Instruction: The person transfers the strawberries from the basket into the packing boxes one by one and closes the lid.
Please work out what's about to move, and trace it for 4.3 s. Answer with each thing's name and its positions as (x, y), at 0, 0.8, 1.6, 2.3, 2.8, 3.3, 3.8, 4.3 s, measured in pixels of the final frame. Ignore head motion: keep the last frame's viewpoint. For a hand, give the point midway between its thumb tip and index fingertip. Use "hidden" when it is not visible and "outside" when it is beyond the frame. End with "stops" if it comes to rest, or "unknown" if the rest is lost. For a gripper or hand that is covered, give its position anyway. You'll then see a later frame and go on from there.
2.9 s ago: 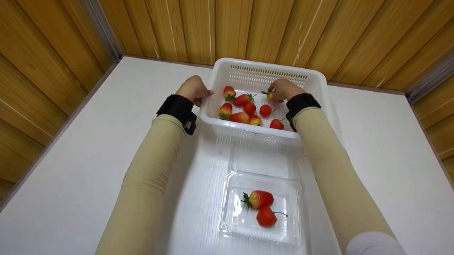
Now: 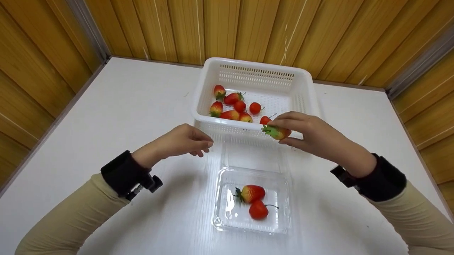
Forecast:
red-yellow strawberry with green leaves: (277, 131) (271, 194) (269, 221) (267, 225) (265, 224) (263, 222) stops
left hand: (216, 148) (218, 185) (221, 197) stops
right hand: (278, 138) (275, 199) (272, 225) (269, 227) (266, 229) (265, 225) (265, 222) (266, 221)

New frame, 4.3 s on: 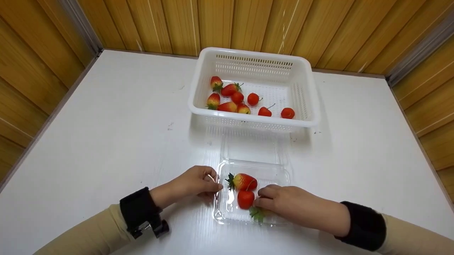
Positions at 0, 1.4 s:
left hand: (223, 191) (201, 73)
right hand: (266, 212) (293, 73)

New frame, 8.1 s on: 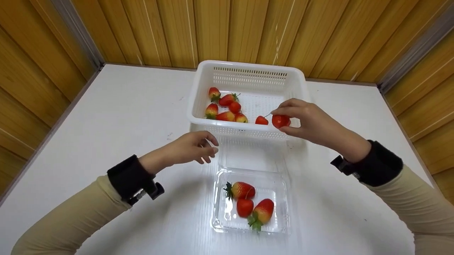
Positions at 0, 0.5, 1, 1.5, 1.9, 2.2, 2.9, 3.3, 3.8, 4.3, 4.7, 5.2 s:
red cherry with stem: (280, 121) (273, 152) (272, 185) (270, 203) (269, 204) (269, 202) (265, 202) stops
left hand: (221, 152) (218, 172) (217, 184) (222, 190) (223, 190) (223, 189) (223, 189) (223, 189) (221, 190) (213, 180) (208, 153) (196, 106)
right hand: (280, 126) (274, 158) (273, 192) (271, 212) (270, 210) (270, 207) (265, 208) (266, 208) (265, 206) (270, 200) (274, 168) (284, 105)

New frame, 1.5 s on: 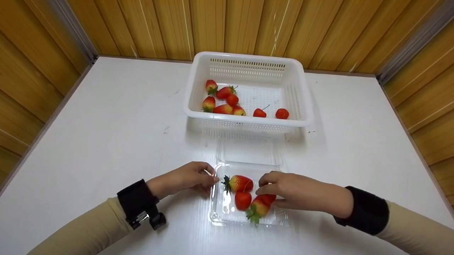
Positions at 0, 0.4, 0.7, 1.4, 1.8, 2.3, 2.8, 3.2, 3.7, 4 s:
left hand: (220, 184) (221, 183) (221, 183) (221, 182) (221, 183) (219, 184) (211, 174) (205, 146) (192, 99) (188, 85)
right hand: (269, 204) (268, 202) (268, 200) (264, 201) (264, 201) (264, 199) (268, 193) (272, 161) (282, 97) (282, 71)

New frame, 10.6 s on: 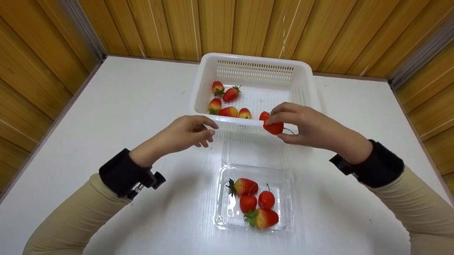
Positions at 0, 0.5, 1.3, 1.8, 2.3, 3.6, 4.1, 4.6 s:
red cherry with stem: (273, 127) (272, 173) (270, 187) (265, 186) (263, 191) (260, 190) (260, 190) (263, 192)
left hand: (219, 134) (219, 165) (222, 183) (224, 186) (224, 187) (224, 187) (223, 188) (212, 168)
right hand: (277, 134) (276, 182) (273, 196) (271, 197) (271, 202) (266, 202) (268, 203) (277, 192)

